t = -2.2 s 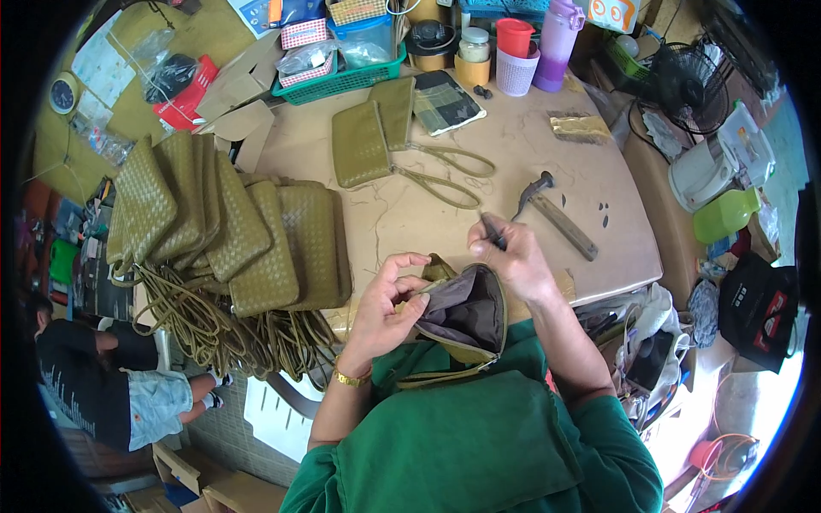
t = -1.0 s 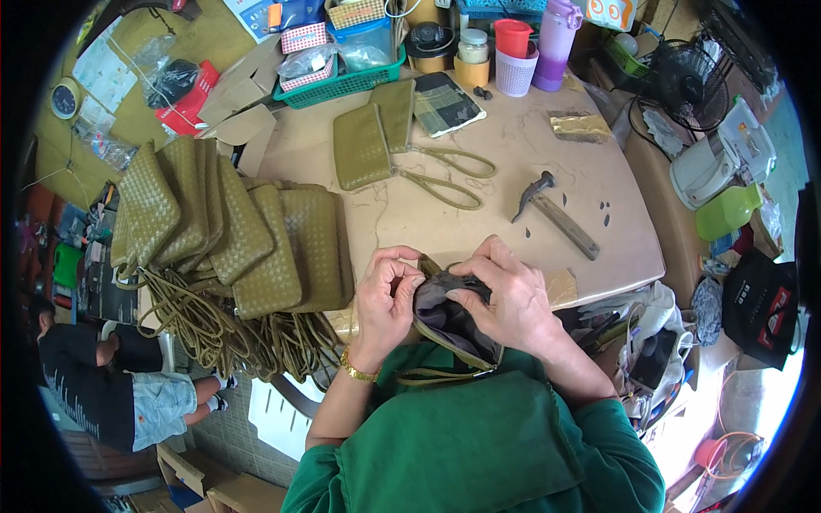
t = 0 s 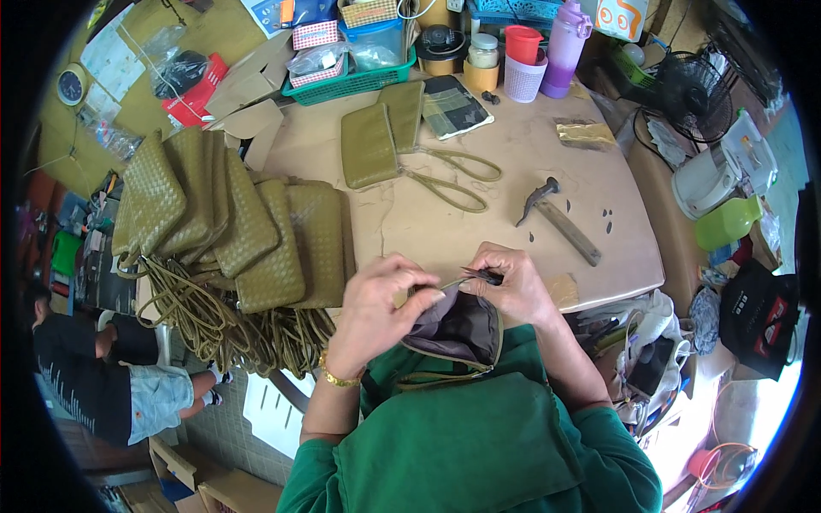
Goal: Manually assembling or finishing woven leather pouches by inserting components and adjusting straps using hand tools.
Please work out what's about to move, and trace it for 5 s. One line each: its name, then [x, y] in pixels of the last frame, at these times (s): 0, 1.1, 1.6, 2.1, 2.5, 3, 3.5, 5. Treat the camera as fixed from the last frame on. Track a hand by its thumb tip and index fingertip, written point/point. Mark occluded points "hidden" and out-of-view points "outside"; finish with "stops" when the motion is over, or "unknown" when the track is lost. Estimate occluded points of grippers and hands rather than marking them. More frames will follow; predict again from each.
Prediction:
olive woven leather pouch: [457, 328] [447, 308] [459, 300] [446, 317] [431, 253] [417, 246] [416, 256] [433, 313]
black thread snips: [485, 274] [507, 244] [522, 271] [491, 281] [493, 199] [483, 205] stops
left hand: [428, 286]/[424, 272] [396, 266]/[416, 251] [417, 280]/[418, 272] [420, 273]/[419, 273] [426, 289]/[431, 269] [415, 275]/[429, 263] [463, 357]/[472, 330] [476, 287]/[478, 281]
right hand: [464, 288]/[469, 280] [484, 255]/[474, 247] [492, 271]/[509, 269] [473, 289]/[468, 274] [497, 202]/[494, 201] [470, 272]/[466, 257] [479, 281]/[476, 261] [502, 237]/[499, 233]

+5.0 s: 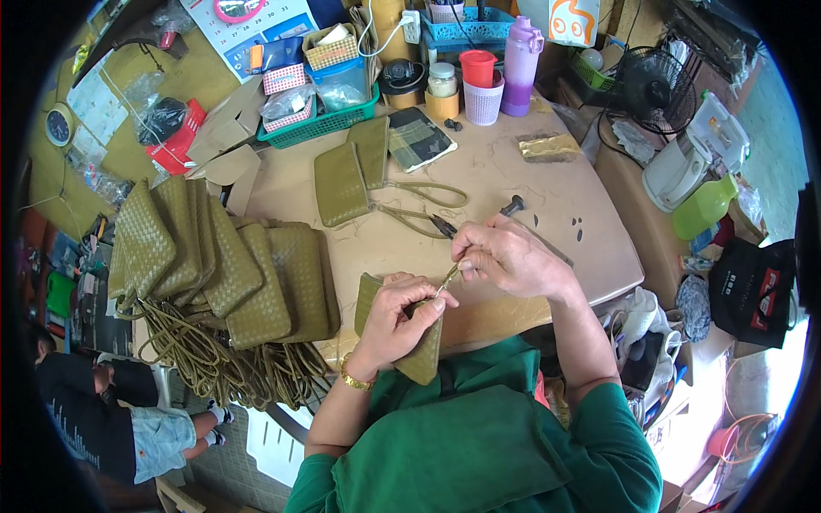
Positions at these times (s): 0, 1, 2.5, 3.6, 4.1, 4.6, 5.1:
olive woven leather pouch: [408, 336] [394, 326] [427, 323] [430, 312] stops
wooden-handled hammer: [529, 228] [529, 228] [529, 228] [512, 269] [524, 270] [484, 269] [406, 260]
left hand: [447, 308]/[449, 302] [385, 275]/[403, 284] [369, 306]/[367, 305] [481, 350]/[489, 308] [481, 349]/[492, 311] [464, 350]/[468, 318] [456, 345]/[460, 321]
right hand: [466, 259]/[463, 256] [461, 242]/[466, 219] [472, 295]/[480, 288] [502, 285]/[509, 268] [515, 292]/[528, 269] [478, 288]/[487, 270] [408, 279]/[415, 261]

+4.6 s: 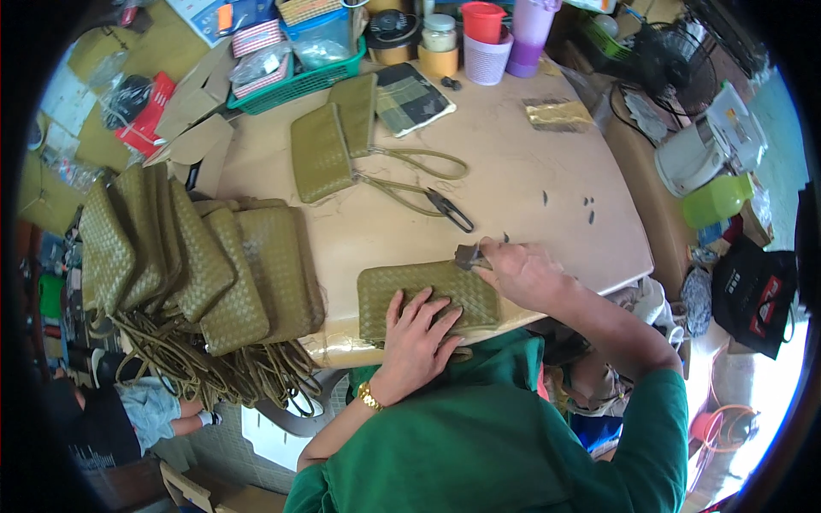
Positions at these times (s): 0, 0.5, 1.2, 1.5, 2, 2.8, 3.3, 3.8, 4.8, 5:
olive woven leather pouch: [426, 298] [423, 297] [427, 306] [429, 296] [372, 286] [421, 299] [429, 306] [426, 305] [416, 271] [407, 231]
wooden-handled hammer: [490, 260] [405, 250] [403, 250] [438, 245] [474, 256] [467, 266] [391, 241] [479, 285] [536, 209] [536, 209]
left hand: [462, 341]/[468, 306] [453, 334]/[458, 308] [425, 339]/[411, 310] [382, 324]/[360, 318] [429, 335]/[435, 307] [441, 339]/[440, 307] [411, 318]/[399, 290] [410, 315]/[397, 287] [354, 308]/[362, 276] [412, 336]/[402, 268]
right hand: [478, 272]/[488, 250] [398, 263]/[406, 241] [396, 274]/[405, 250] [433, 256]/[442, 235] [472, 263]/[480, 240] [460, 279]/[473, 259] [386, 249]/[401, 229] [470, 281]/[476, 258] [434, 238]/[445, 244] [447, 199]/[438, 219]

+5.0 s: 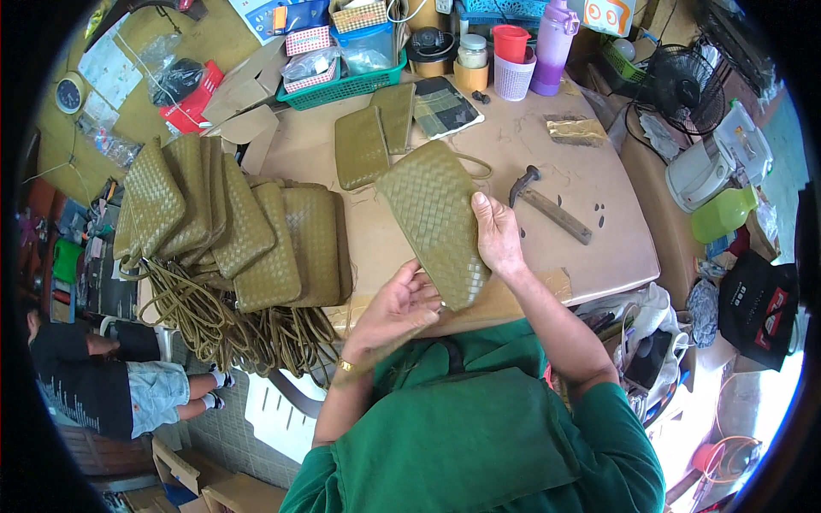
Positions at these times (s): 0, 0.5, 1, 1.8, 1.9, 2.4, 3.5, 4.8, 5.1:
olive woven leather pouch: [436, 221] [456, 280] [441, 286] [376, 246] [233, 180] [389, 285] [447, 252] [450, 247] [427, 240]
left hand: [433, 310]/[429, 252] [379, 328]/[407, 305] [372, 323]/[385, 296] [280, 290]/[282, 279] [164, 278]/[165, 261] [329, 298]/[330, 284] [412, 287]/[411, 280] [388, 277]/[389, 274] [452, 320]/[451, 308]
right hand: [473, 194]/[464, 213] [500, 250]/[494, 227] [485, 258]/[486, 240] [498, 198]/[494, 215] [493, 199]/[490, 210] [445, 263]/[442, 224] [433, 280]/[443, 274] [472, 284]/[505, 234] [458, 283]/[455, 234]

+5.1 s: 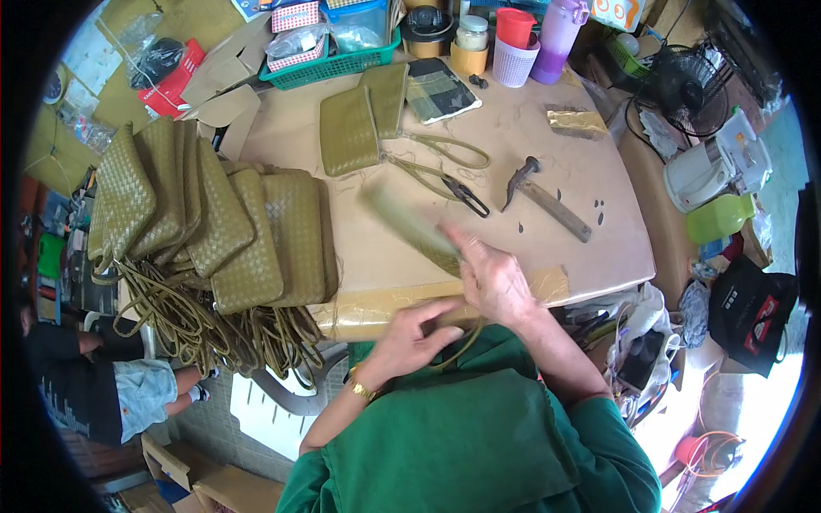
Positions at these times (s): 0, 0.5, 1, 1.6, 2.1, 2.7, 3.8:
olive woven leather pouch: [421, 233] [440, 264] [441, 266] [441, 267] [454, 229] [84, 167] [111, 183]
black thread snips: [466, 195] [466, 195] [466, 195] [466, 195] [466, 195] [463, 191] [482, 252]
olive woven leather pouch: [349, 131] [349, 131] [349, 131] [349, 131] [349, 131] [349, 131] [412, 196]
left hand: [446, 318]/[445, 305] [405, 298]/[397, 279] [406, 290]/[401, 279] [406, 298]/[399, 284] [389, 279]/[379, 249] [76, 215]/[59, 179] [393, 239]/[408, 217]
right hand: [453, 279]/[452, 228] [474, 289]/[457, 268] [423, 294]/[427, 272] [418, 276]/[423, 276] [471, 262]/[472, 233] [465, 211]/[465, 188] [457, 248]/[466, 227]

